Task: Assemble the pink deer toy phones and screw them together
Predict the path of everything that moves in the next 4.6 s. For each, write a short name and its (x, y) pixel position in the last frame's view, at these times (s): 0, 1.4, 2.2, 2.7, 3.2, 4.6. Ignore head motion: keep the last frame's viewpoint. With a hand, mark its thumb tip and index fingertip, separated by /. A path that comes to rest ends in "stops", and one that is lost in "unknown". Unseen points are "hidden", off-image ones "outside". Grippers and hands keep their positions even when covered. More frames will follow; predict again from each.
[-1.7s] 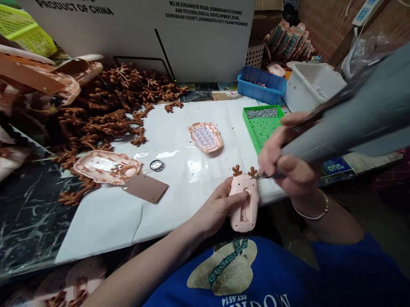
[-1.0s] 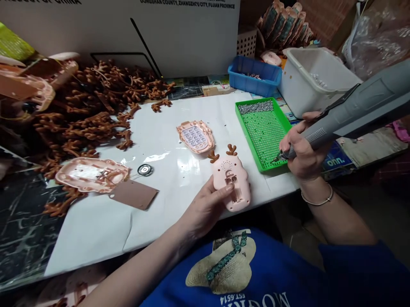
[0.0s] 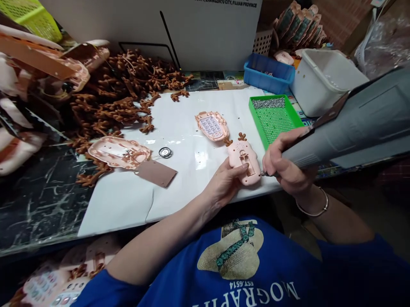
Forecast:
pink deer toy phone with antlers: (244, 161) (245, 162) (243, 161) (236, 158) (230, 181) (206, 190)
grey electric screwdriver: (352, 128) (385, 98) (325, 150) (348, 119) (327, 123) (327, 123)
left hand: (253, 165)/(250, 153) (253, 163)/(249, 151) (253, 165)/(248, 152) (237, 170)/(236, 153) (228, 196)/(227, 172) (201, 200)/(199, 178)
right hand: (270, 161)/(276, 138) (322, 114)/(340, 97) (250, 180)/(254, 163) (317, 123)/(324, 95) (251, 192)/(246, 178) (227, 197)/(219, 175)

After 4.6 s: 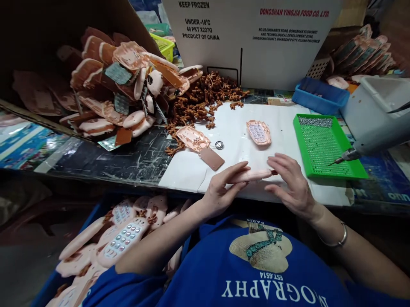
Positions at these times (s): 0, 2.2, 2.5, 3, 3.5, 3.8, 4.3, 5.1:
pink deer toy phone with antlers: (251, 176) (89, 237) hidden hidden hidden hidden hidden hidden
pink phone back shell: (193, 138) (193, 138) (193, 138) (195, 140) (191, 139) (218, 151) (259, 183) (259, 179)
brown and green circuit board: (212, 159) (212, 159) (212, 159) (212, 159) (214, 165) (242, 181) (254, 167) (247, 166)
small round speaker: (219, 145) (219, 145) (219, 145) (219, 145) (240, 158) (254, 166) (280, 181) (269, 181)
left hand: (245, 184)/(249, 165) (88, 232)/(84, 236) (136, 175)/(139, 173) (182, 136)/(194, 128) (207, 168)/(226, 159) (234, 184)/(250, 173) (254, 178)/(257, 159) (248, 174)/(243, 157)

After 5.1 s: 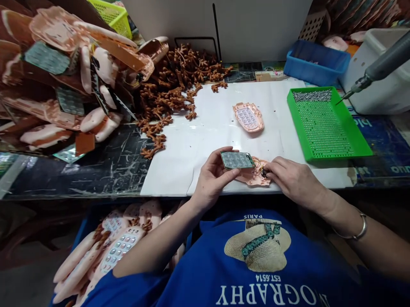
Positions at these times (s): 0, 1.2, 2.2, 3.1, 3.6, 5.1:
brown and green circuit board: (237, 160) (264, 148) (283, 180) (278, 190) (276, 162) (275, 163)
left hand: (240, 170)/(232, 150) (256, 176)/(255, 142) (260, 176)/(259, 178) stops
right hand: (270, 172)/(264, 171) (265, 155)/(264, 154) (280, 182)/(277, 180) (278, 192)/(273, 183) (275, 167)/(273, 163) (274, 168)/(272, 168)

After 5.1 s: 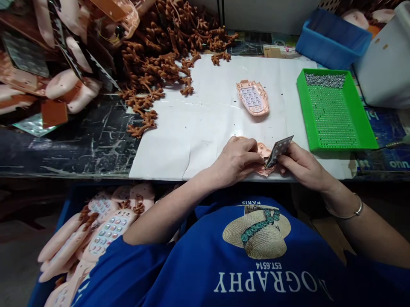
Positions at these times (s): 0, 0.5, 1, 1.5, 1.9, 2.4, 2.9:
brown and green circuit board: (279, 151) (273, 150) (274, 149) (268, 151) (259, 152) (257, 154) (258, 162)
left hand: (263, 164)/(263, 164) (264, 165)/(263, 164) (264, 165)/(264, 164) (265, 166)/(265, 165) (246, 166)/(253, 138) (245, 164)/(255, 138) (254, 173)/(253, 148)
right hand: (277, 156)/(275, 156) (274, 155)/(271, 154) (274, 154)/(271, 155) (272, 154)/(278, 158) (266, 154)/(267, 155) (266, 156)/(262, 147) (266, 161)/(256, 155)

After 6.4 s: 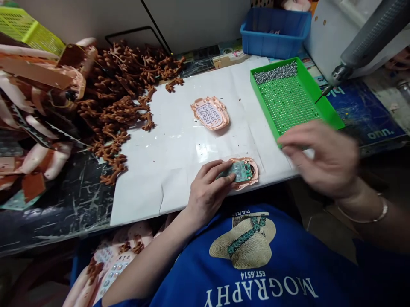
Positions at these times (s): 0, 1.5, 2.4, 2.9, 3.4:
right hand: (276, 159)/(267, 156) (252, 177)/(252, 178) (250, 174)/(256, 180) (269, 169)/(268, 170) unknown

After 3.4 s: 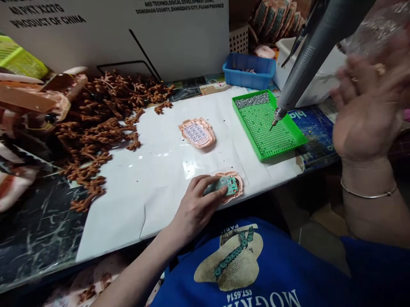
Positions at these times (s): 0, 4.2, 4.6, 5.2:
grey electric screwdriver: (317, 47) hidden hidden (288, 117)
pink phone back shell: (225, 186) (242, 181) stops
brown and green circuit board: (224, 186) (240, 179) stops
left hand: (218, 198)/(229, 189) (234, 193)/(246, 182) (235, 191)/(246, 183) (237, 192)/(247, 183)

